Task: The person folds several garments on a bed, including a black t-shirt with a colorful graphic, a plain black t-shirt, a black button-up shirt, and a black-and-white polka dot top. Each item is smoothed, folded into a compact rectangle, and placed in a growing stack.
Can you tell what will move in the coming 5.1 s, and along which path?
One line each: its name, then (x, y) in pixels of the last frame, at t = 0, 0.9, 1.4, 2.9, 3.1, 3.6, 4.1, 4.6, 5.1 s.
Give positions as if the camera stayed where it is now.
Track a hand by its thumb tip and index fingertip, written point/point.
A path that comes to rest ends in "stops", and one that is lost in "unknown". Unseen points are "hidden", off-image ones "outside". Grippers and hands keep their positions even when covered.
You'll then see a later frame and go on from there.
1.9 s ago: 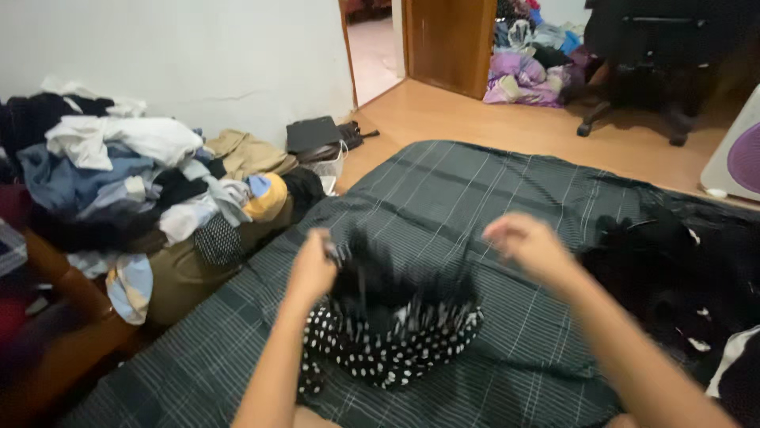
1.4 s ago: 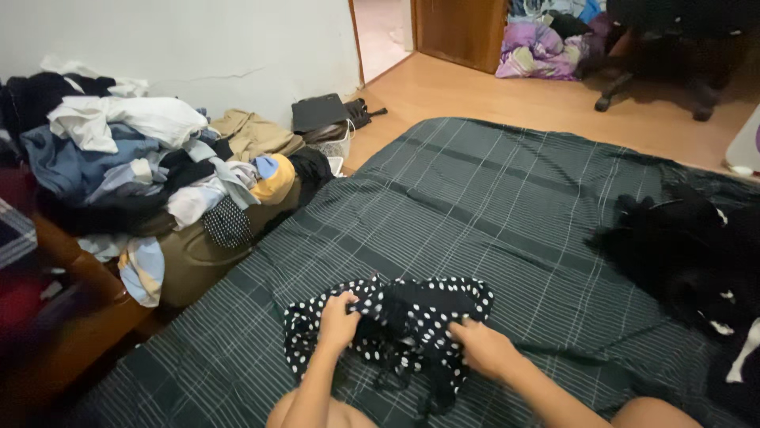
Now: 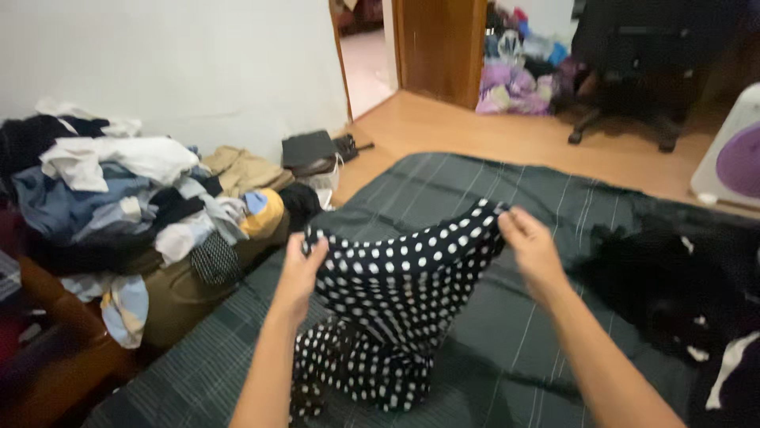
black-and-white polka dot top: (392, 303) (416, 287) (407, 297) (452, 244) (501, 307) (482, 312) (435, 362) (417, 365) (418, 359)
left hand: (323, 241)/(321, 237) (316, 214)/(326, 203) (301, 203)/(313, 202) (460, 123)/(435, 104) (538, 221)/(515, 188) (400, 373)/(404, 333) (287, 393)/(302, 363) (312, 301)/(300, 289) (290, 304)/(287, 295)
right hand: (503, 219)/(493, 216) (515, 206)/(496, 209) (519, 198)/(515, 198) (542, 268)/(535, 227) (626, 320)/(628, 281) (560, 365)/(542, 333) outside/(436, 416) (486, 314)/(473, 302) (531, 289)/(535, 285)

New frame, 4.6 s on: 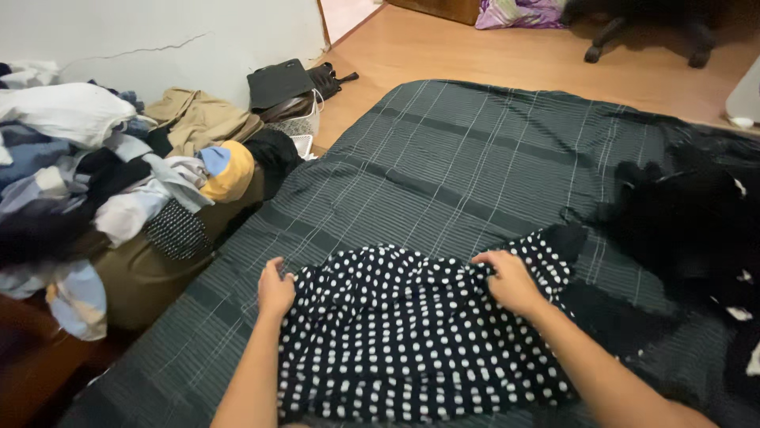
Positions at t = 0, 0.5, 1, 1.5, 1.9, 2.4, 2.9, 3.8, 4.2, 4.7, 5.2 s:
black-and-white polka dot top: (416, 335) (415, 325) (409, 312) (408, 319) (406, 317) (403, 318) (404, 317) (405, 306) (413, 305) (419, 325) (416, 324)
left hand: (294, 272)/(279, 258) (269, 278)/(265, 267) (317, 303)/(297, 279) (245, 353)/(258, 353) (215, 349)/(259, 337) (218, 381)/(181, 382) (325, 384)/(334, 358) (232, 336)/(234, 321) (296, 378)/(311, 328) (262, 393)/(286, 361) (305, 302)/(316, 284)
right hand: (491, 278)/(476, 264) (538, 241)/(541, 235) (505, 300)/(499, 271) (576, 322)/(589, 308) (495, 371)/(494, 348) (567, 354)/(591, 336) (609, 353)/(637, 348) (601, 282)/(603, 270) (573, 340)/(547, 307) (602, 346)/(570, 326) (551, 276)/(537, 261)

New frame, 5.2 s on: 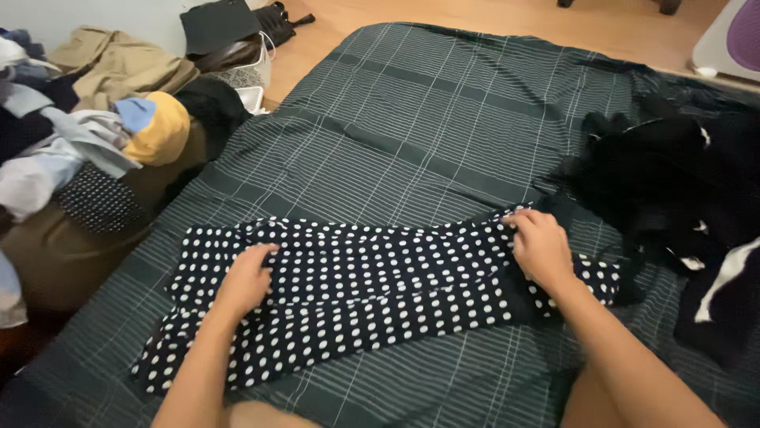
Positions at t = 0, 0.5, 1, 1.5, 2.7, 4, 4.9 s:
black-and-white polka dot top: (380, 291) (385, 290) (384, 306) (392, 312) (390, 303) (401, 299) (415, 299)
left hand: (260, 272)/(272, 253) (265, 255)/(264, 229) (193, 317)/(189, 302) (193, 328)/(160, 330) (322, 275)/(323, 250) (313, 294)/(317, 276) (402, 305)/(386, 268)
right hand: (520, 237)/(506, 222) (524, 227)/(511, 214) (554, 246)/(545, 239) (595, 253)/(602, 232) (524, 234)/(508, 223) (543, 235)/(538, 236) (587, 240)/(599, 223)

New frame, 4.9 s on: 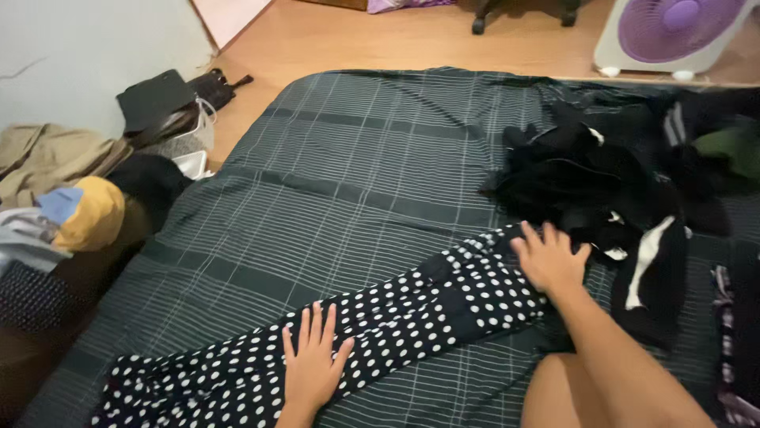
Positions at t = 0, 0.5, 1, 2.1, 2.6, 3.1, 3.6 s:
black-and-white polka dot top: (362, 333) (380, 328) (371, 322) (271, 390) (257, 384) (262, 364) (271, 367)
left hand: (349, 342)/(329, 307) (368, 296)/(360, 286) (514, 241)/(491, 220) (301, 332)/(302, 327) (338, 330)/(313, 295) (351, 361)/(318, 302) (97, 410)/(59, 423)
right hand: (516, 243)/(524, 225) (577, 291)/(591, 291) (532, 306)/(545, 306) (338, 393)/(330, 377) (355, 325)/(351, 302) (376, 307)/(372, 276) (280, 380)/(271, 346)

